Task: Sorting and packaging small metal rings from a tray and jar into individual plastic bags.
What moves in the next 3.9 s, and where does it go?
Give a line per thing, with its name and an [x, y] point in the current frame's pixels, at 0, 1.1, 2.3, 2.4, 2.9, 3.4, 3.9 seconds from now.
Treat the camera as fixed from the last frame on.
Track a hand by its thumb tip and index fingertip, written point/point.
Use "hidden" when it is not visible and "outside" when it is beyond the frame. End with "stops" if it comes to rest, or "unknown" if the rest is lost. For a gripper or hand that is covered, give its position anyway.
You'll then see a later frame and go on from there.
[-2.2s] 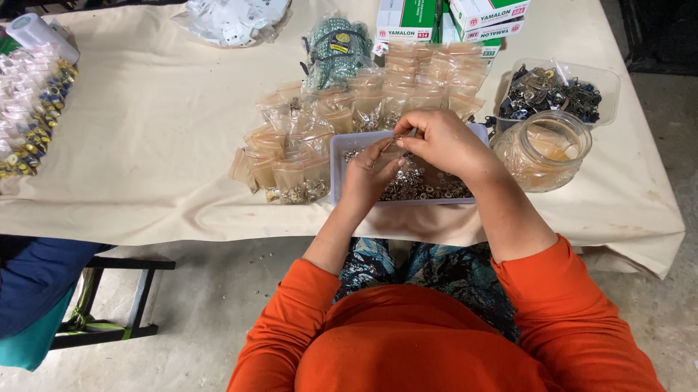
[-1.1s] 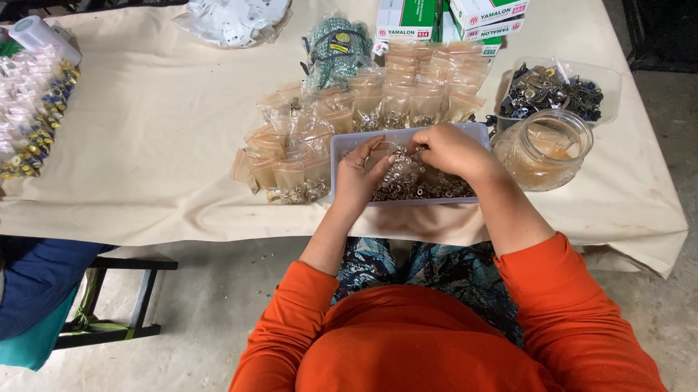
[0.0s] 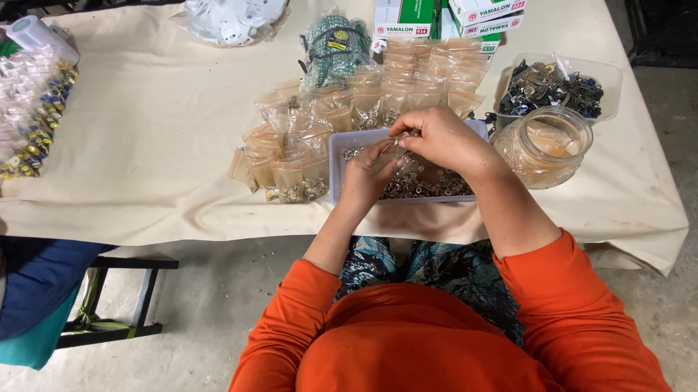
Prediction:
left hand: [404, 161]/[396, 140] [387, 153]/[377, 131] [387, 153]/[378, 130] [386, 153]/[377, 131] [386, 152]/[377, 129] [393, 155]/[384, 132] [416, 165]/[410, 139]
right hand: [405, 143]/[396, 143] [390, 185]/[397, 171] [422, 211]/[435, 209] [413, 185]/[426, 193] [419, 179]/[425, 179] [418, 184]/[414, 182] [412, 146]/[406, 146]

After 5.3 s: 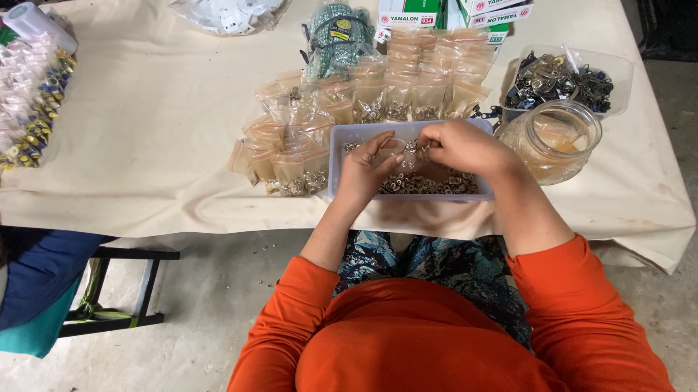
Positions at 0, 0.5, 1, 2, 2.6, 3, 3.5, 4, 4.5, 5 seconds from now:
small clear zip bag: [387, 154] [395, 156] [405, 159] [407, 90] [379, 100] [386, 103] stops
small clear zip bag: hidden hidden hidden hidden hidden hidden hidden hidden [503, 141] [406, 162]
left hand: [404, 159]/[396, 132] [411, 163]/[405, 136] [412, 166]/[407, 139] [414, 217]/[421, 199] [412, 242]/[418, 214] [410, 241]/[419, 213] [409, 240]/[418, 214] [408, 242]/[418, 214] [425, 234]/[435, 214] [398, 162]/[415, 153]
right hand: [429, 153]/[423, 152] [417, 144]/[408, 143] [429, 160]/[415, 163] [426, 82]/[424, 81] [388, 112]/[387, 90] [493, 114]/[488, 106] [550, 138]/[521, 138] [557, 141]/[547, 157] [532, 149]/[518, 145] [413, 199]/[410, 192]

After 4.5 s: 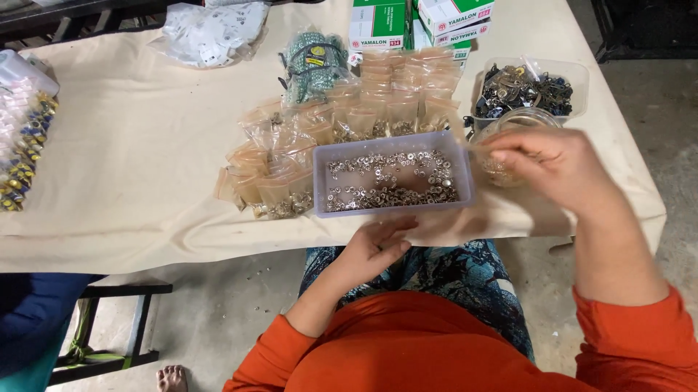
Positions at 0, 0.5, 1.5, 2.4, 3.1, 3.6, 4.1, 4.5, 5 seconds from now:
small clear zip bag: [471, 148] [384, 175] [403, 205] [390, 257] [397, 267] [368, 254] [335, 199] [336, 181] [360, 176]
left hand: [408, 242]/[417, 223] [377, 175]/[393, 165] [405, 199]/[414, 185] [406, 265]/[419, 238] [398, 284]/[418, 254] [363, 255]/[396, 232] [345, 216]/[339, 170] [348, 195]/[332, 157] [371, 188]/[360, 152]
right hand: [498, 153]/[485, 151] [394, 210]/[390, 204] [403, 208]/[398, 201] [416, 257]/[393, 251] [431, 244]/[408, 244] [394, 187]/[380, 192] [393, 185]/[388, 185] [399, 197]/[415, 185] [400, 194]/[399, 190]

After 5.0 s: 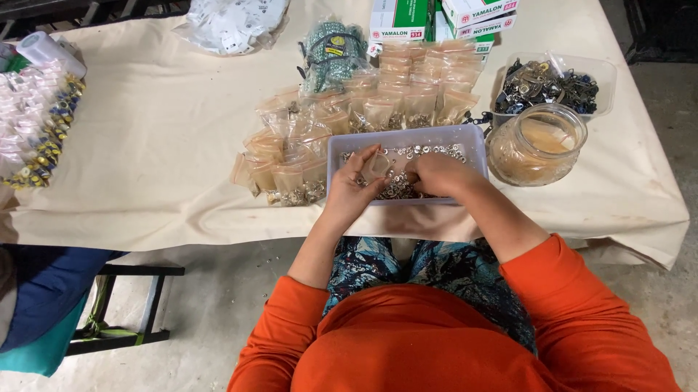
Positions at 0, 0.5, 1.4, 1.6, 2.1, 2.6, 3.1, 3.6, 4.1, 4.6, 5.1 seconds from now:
small clear zip bag: [376, 168] [388, 162] [378, 161] [378, 162] [381, 161] [388, 158] [386, 158] [385, 160] [374, 157] [370, 156] [375, 159]
left hand: [387, 181]/[377, 144] [397, 175]/[387, 147] [393, 169]/[381, 141] [392, 169]/[380, 141] [395, 169]/[385, 142] [401, 169]/[392, 142] [400, 168]/[392, 142] [401, 167]/[392, 141] [385, 165]/[376, 139] [382, 163]/[371, 136] [388, 167]/[379, 140]
right hand: [415, 188]/[414, 184] [407, 149]/[401, 143] [405, 176]/[420, 159] [396, 196]/[410, 172] [416, 153]/[410, 152] [399, 147]/[392, 143] [396, 144]/[386, 141] [398, 148]/[388, 145] [427, 156]/[414, 153] [418, 189]/[418, 181] [417, 190]/[418, 188]

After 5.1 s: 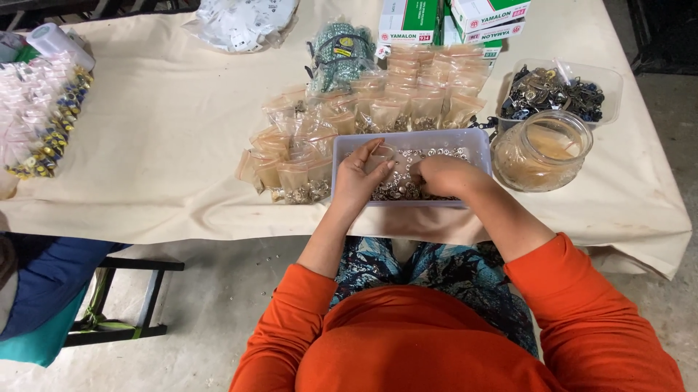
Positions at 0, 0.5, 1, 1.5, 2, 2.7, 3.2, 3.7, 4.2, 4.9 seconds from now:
right hand: [421, 191]/[422, 189] [414, 140]/[407, 133] [406, 142]/[397, 139] [401, 145]/[392, 139] [397, 144]/[395, 144] [410, 196]/[417, 172] [421, 158]/[418, 159] [398, 145]/[393, 144] [392, 149]/[389, 153] [436, 192]/[451, 184]

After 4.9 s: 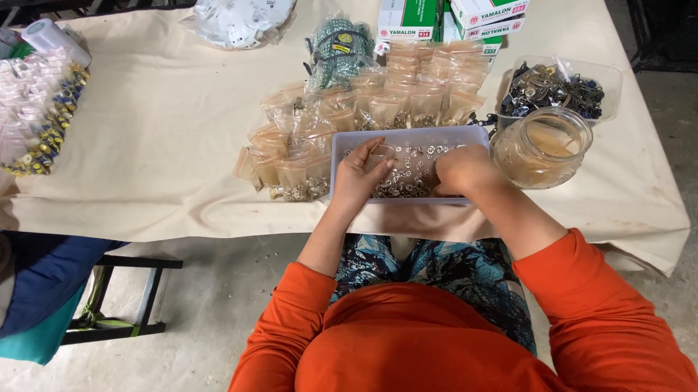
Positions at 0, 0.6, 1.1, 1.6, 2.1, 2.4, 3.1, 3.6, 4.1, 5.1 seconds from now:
right hand: [435, 189]/[451, 181] [424, 147]/[423, 147] [407, 145]/[404, 144] [398, 146]/[394, 146] [408, 192]/[409, 171] [408, 191]/[412, 186] [399, 146]/[394, 144] [401, 143]/[400, 142] [400, 189]/[402, 185] [396, 150]/[387, 143]

